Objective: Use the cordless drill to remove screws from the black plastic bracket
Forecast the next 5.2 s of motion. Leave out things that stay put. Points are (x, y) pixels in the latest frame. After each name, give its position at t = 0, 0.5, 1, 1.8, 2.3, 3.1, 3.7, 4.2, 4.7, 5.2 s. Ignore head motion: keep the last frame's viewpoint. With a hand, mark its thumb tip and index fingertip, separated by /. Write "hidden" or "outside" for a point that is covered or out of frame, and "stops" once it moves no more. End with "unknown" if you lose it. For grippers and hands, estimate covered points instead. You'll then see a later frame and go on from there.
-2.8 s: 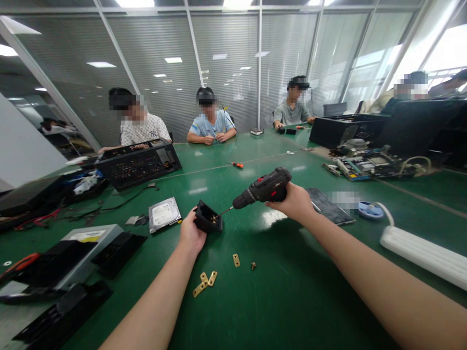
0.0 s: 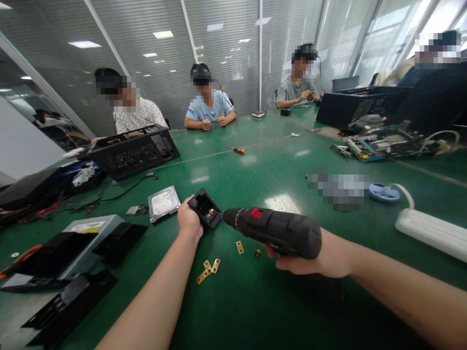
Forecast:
black cordless drill: (279, 232) (282, 231) (283, 231) (282, 241) (280, 245) (281, 243) stops
right hand: (280, 271)/(268, 261) (279, 268)/(250, 234) (282, 281)/(257, 252) (280, 294)/(249, 248) (278, 298)/(246, 258) (276, 296)/(252, 265) (279, 297)/(252, 257) (278, 297)/(251, 254) (279, 299)/(252, 257) (280, 296)/(246, 237)

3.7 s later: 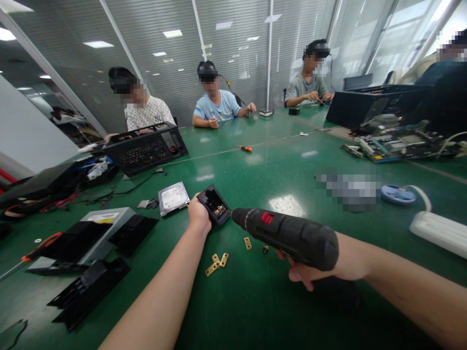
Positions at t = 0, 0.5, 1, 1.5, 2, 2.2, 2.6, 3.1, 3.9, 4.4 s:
right hand: (290, 289)/(261, 251) (289, 290)/(260, 248) (289, 291)/(261, 251) (291, 288)/(255, 232) (292, 290)/(257, 243) (289, 287)/(255, 238) (291, 289)/(256, 237) (289, 288)/(255, 240) (288, 295)/(268, 260) (290, 292)/(258, 246)

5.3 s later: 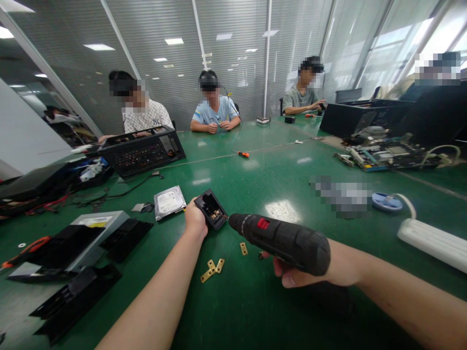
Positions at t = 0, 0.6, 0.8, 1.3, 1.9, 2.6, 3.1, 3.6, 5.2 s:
right hand: (283, 294)/(250, 238) (282, 291)/(254, 251) (281, 289)/(256, 249) (281, 290)/(255, 249) (281, 286)/(253, 241) (279, 292)/(263, 261) (283, 292)/(261, 261) (283, 293)/(263, 258) (280, 292)/(254, 246)

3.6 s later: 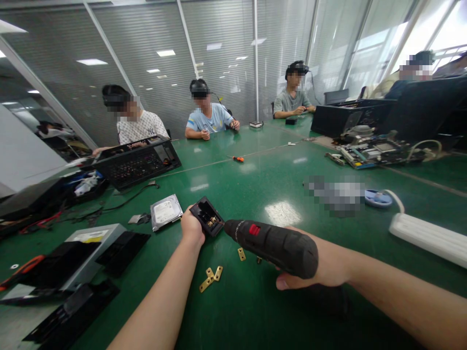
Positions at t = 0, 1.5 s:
right hand: (279, 298)/(259, 264) (277, 297)/(251, 252)

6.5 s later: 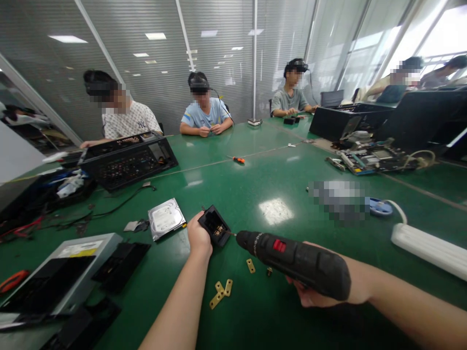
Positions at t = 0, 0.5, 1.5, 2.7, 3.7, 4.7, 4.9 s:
black cordless drill: (299, 264) (296, 269) (293, 269) (290, 298) (290, 299) (305, 260) (304, 259)
right hand: (301, 318)/(290, 293) (300, 322)/(286, 290) (291, 309)/(267, 270) (299, 326)/(275, 292) (300, 325)/(274, 289) (288, 294)/(261, 251) (288, 292)/(262, 250)

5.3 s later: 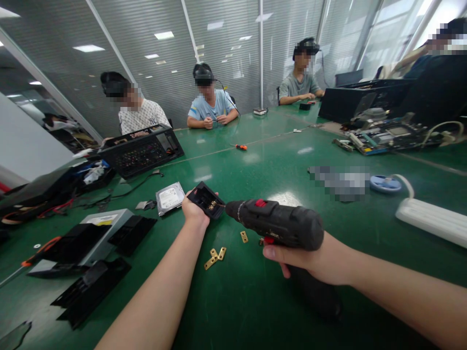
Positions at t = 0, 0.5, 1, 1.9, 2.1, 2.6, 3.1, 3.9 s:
black cordless drill: (281, 226) (262, 278) (277, 241) (260, 290) (256, 291) (278, 224) (300, 197) (296, 198)
black plastic bracket: (207, 201) (213, 204) (212, 203) (217, 204) (216, 204) (213, 203) (175, 203) (200, 221)
left hand: (195, 190)/(202, 188) (205, 189)/(211, 190) (203, 190)/(208, 189) (208, 190)/(212, 190) (207, 190)/(212, 190) (199, 185)/(206, 191) (174, 191)/(174, 199) (213, 218)/(200, 218)
right hand: (258, 256)/(245, 220) (275, 306)/(251, 264) (252, 278)/(257, 258) (273, 316)/(246, 256) (276, 316)/(250, 258) (260, 255)/(245, 220) (287, 223)/(277, 201) (286, 214)/(277, 199)

